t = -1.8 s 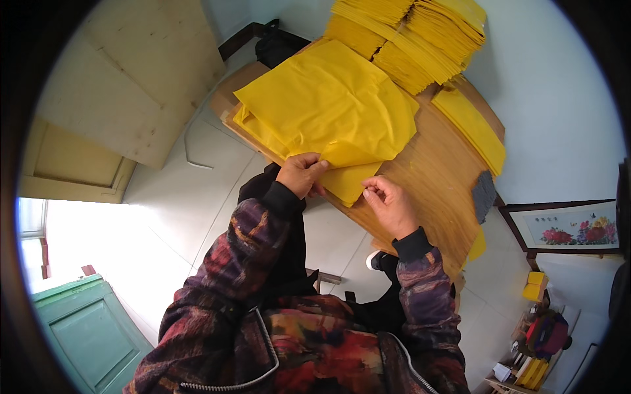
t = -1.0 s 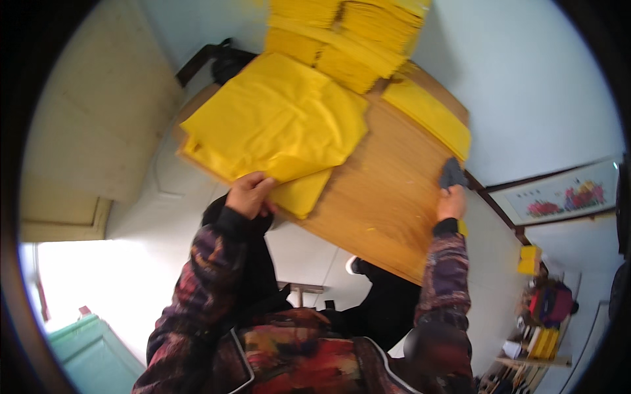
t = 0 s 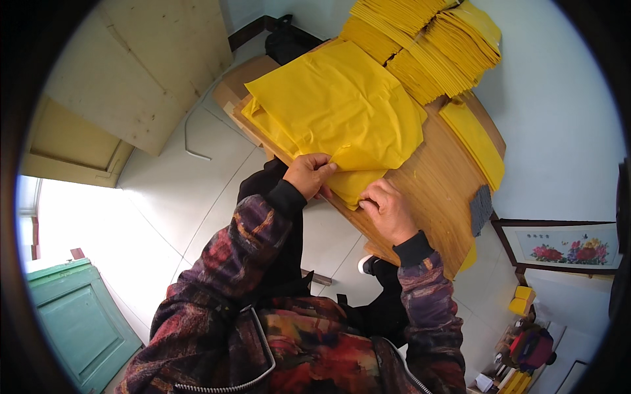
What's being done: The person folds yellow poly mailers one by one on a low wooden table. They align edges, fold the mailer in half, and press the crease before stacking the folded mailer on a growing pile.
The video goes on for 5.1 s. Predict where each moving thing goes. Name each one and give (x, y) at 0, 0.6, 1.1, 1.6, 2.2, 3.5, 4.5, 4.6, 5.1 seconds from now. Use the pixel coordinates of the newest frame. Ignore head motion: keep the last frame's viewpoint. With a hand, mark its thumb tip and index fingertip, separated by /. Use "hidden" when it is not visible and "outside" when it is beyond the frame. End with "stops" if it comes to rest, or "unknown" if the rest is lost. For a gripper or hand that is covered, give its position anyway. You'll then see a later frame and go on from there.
left hand: (334, 164)/(338, 167) (343, 183)/(343, 171) (336, 171)/(337, 173) (336, 174)/(338, 172) (340, 190)/(342, 175) (336, 177)/(335, 163) stops
right hand: (364, 201)/(366, 197) (366, 176)/(367, 175) (362, 208)/(360, 200) (364, 204)/(367, 201) (365, 184)/(368, 183) (363, 205)/(365, 201) (363, 192)/(368, 191) (363, 191)/(369, 189) (363, 180)/(370, 178)

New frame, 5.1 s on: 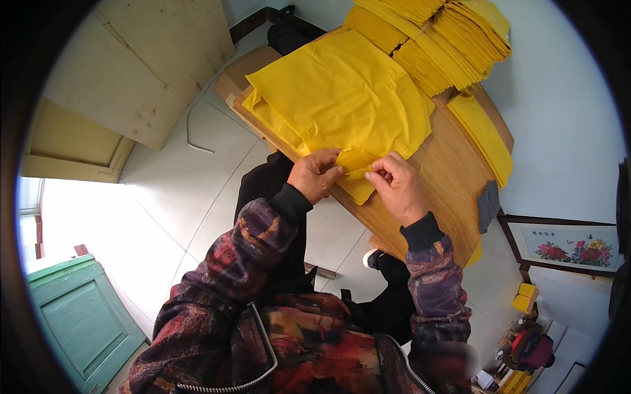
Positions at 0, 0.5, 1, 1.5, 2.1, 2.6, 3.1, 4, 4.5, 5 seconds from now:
left hand: (343, 169)/(344, 157) (342, 168)/(345, 158) (340, 170)/(341, 155) (339, 167)/(341, 156) (338, 167)/(341, 157) (324, 162)/(328, 157) (328, 162)/(330, 160) (338, 164)/(342, 158) (339, 165)/(344, 157) (346, 180)/(349, 166)
right hand: (368, 174)/(376, 172) (368, 166)/(375, 165) (376, 164)/(379, 161) (367, 200)/(367, 195) (372, 198)/(373, 192) (472, 209)/(479, 206) (475, 204)/(483, 206) (368, 200)/(368, 195) (371, 195)/(372, 192) (374, 173)/(376, 174)

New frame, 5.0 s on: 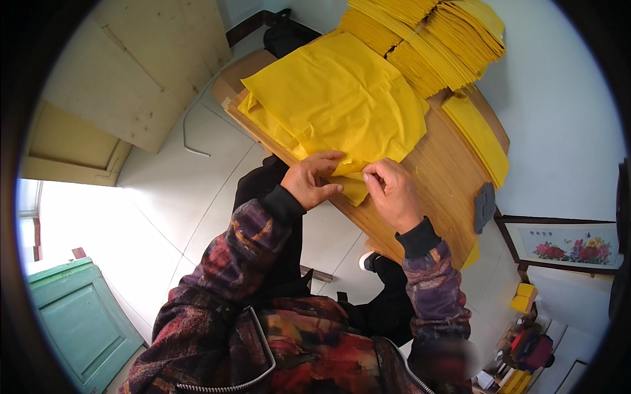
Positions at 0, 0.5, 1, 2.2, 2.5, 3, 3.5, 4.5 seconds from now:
right hand: (368, 175)/(371, 176) (366, 205)/(365, 197) (366, 201)/(367, 199) (373, 180)/(377, 176) (361, 206)/(360, 198) (363, 200)/(365, 199) (366, 195)/(368, 195) (366, 177)/(369, 176)

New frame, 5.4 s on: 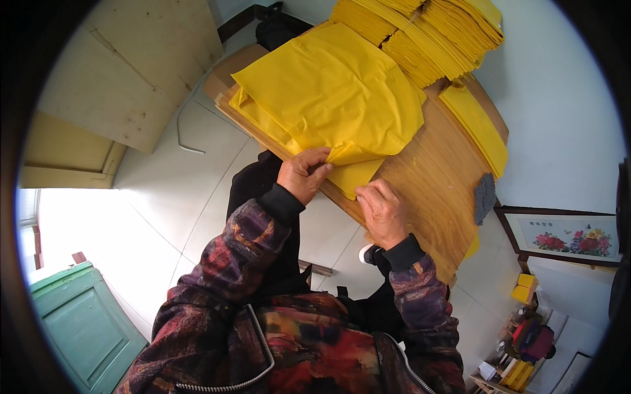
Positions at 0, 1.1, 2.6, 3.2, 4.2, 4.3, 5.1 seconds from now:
right hand: (362, 198)/(361, 192) (366, 173)/(371, 172) (363, 191)/(366, 190) (364, 164)/(368, 162) (360, 195)/(364, 193) stops

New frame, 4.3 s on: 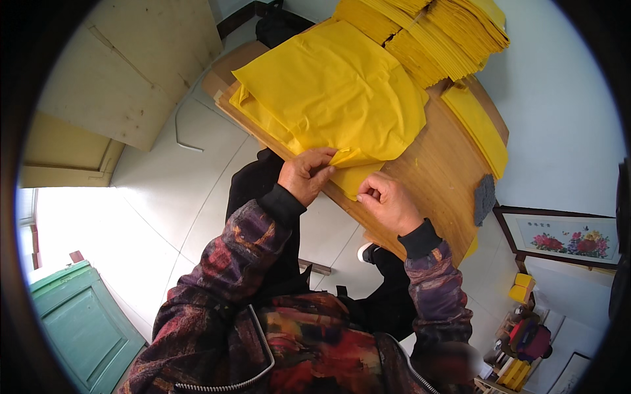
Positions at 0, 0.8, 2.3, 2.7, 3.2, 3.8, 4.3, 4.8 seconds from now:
left hand: (332, 170)/(331, 164) (332, 171)/(333, 163) (336, 182)/(335, 167) (334, 182)/(336, 165) (333, 170)/(334, 161) (332, 171)/(333, 162) (317, 166)/(320, 156) (326, 160)/(329, 150)
right hand: (361, 196)/(366, 194) (361, 193)/(364, 193) (363, 183)/(366, 183) (363, 181)/(367, 180) (364, 200)/(362, 190) (366, 193)/(368, 188) (466, 206)/(479, 202) (463, 202)/(467, 198)

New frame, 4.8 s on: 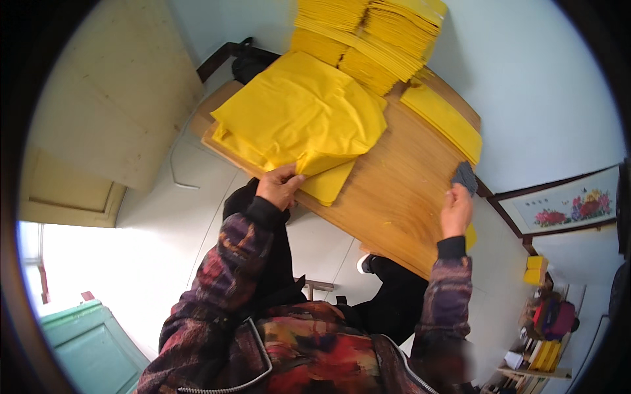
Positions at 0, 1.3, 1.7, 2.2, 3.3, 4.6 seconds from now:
left hand: (302, 177)/(304, 168) (309, 185)/(310, 177) stops
right hand: (442, 193)/(445, 188) (338, 184)/(340, 183) (341, 183)/(342, 179) (337, 204)/(337, 201) (336, 184)/(338, 180) (337, 198)/(339, 199)

